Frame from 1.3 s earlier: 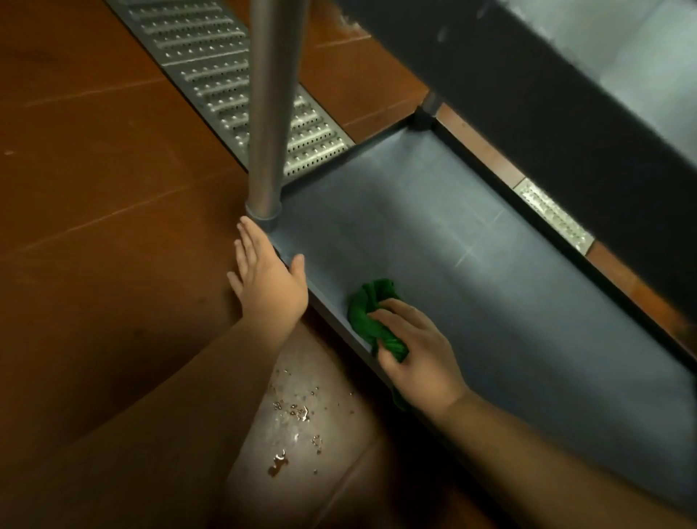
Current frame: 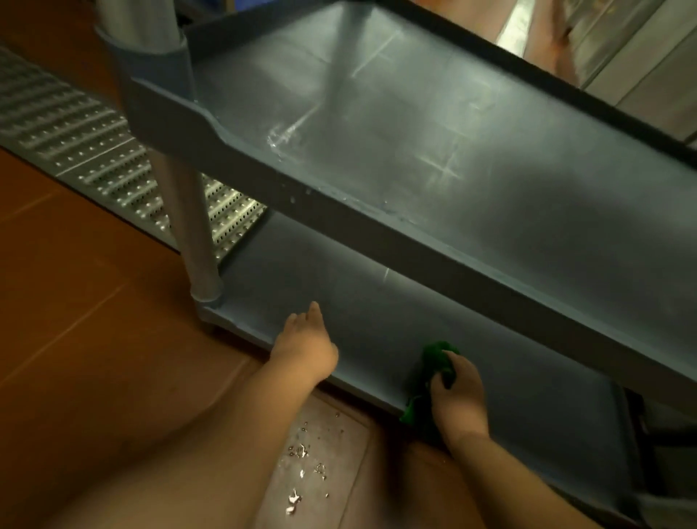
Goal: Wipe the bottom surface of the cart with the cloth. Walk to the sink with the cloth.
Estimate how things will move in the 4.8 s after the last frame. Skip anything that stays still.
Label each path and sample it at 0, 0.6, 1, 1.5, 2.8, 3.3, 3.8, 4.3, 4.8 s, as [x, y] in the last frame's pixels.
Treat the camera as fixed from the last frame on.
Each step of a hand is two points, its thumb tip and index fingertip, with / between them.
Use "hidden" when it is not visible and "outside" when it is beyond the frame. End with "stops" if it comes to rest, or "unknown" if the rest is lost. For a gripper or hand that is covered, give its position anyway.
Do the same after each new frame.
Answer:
green cloth: [431, 376] [347, 350] outside hidden hidden hidden hidden hidden hidden
left hand: [329, 338]/[311, 297] [273, 347]/[281, 317] outside/[194, 472] unknown
right hand: [436, 376]/[442, 355] [353, 339]/[358, 318] [299, 488]/[309, 426] unknown

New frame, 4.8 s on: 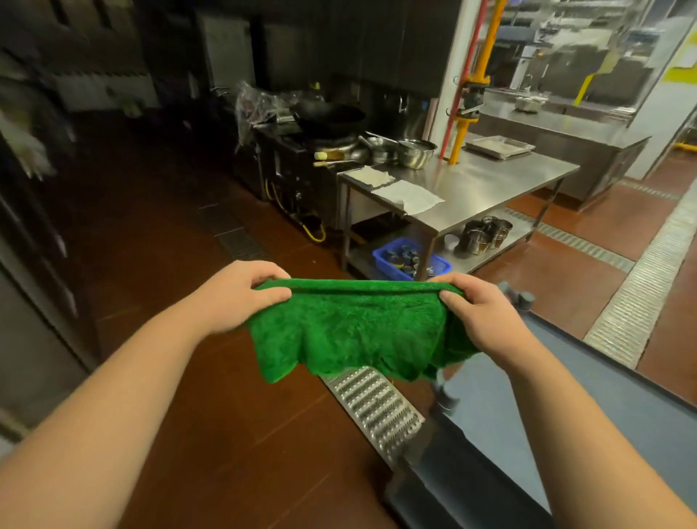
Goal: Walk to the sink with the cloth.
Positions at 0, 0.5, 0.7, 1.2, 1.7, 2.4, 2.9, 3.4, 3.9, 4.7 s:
green cloth: [359, 325] [340, 253] [374, 232] [398, 193] [470, 186] [589, 195] [655, 169] outside outside outside
left hand: [291, 294]/[295, 291] [295, 223]/[294, 226] [334, 208]/[334, 209] [371, 174]/[376, 169] [456, 167]/[462, 163] [598, 168]/[605, 159] [677, 157]/[687, 151] outside outside outside
right hand: [440, 294]/[425, 287] [401, 243]/[389, 235] [428, 230]/[418, 222] [440, 197]/[432, 191] [508, 193]/[503, 187] [611, 217]/[605, 211] [655, 195]/[657, 191] outside outside outside

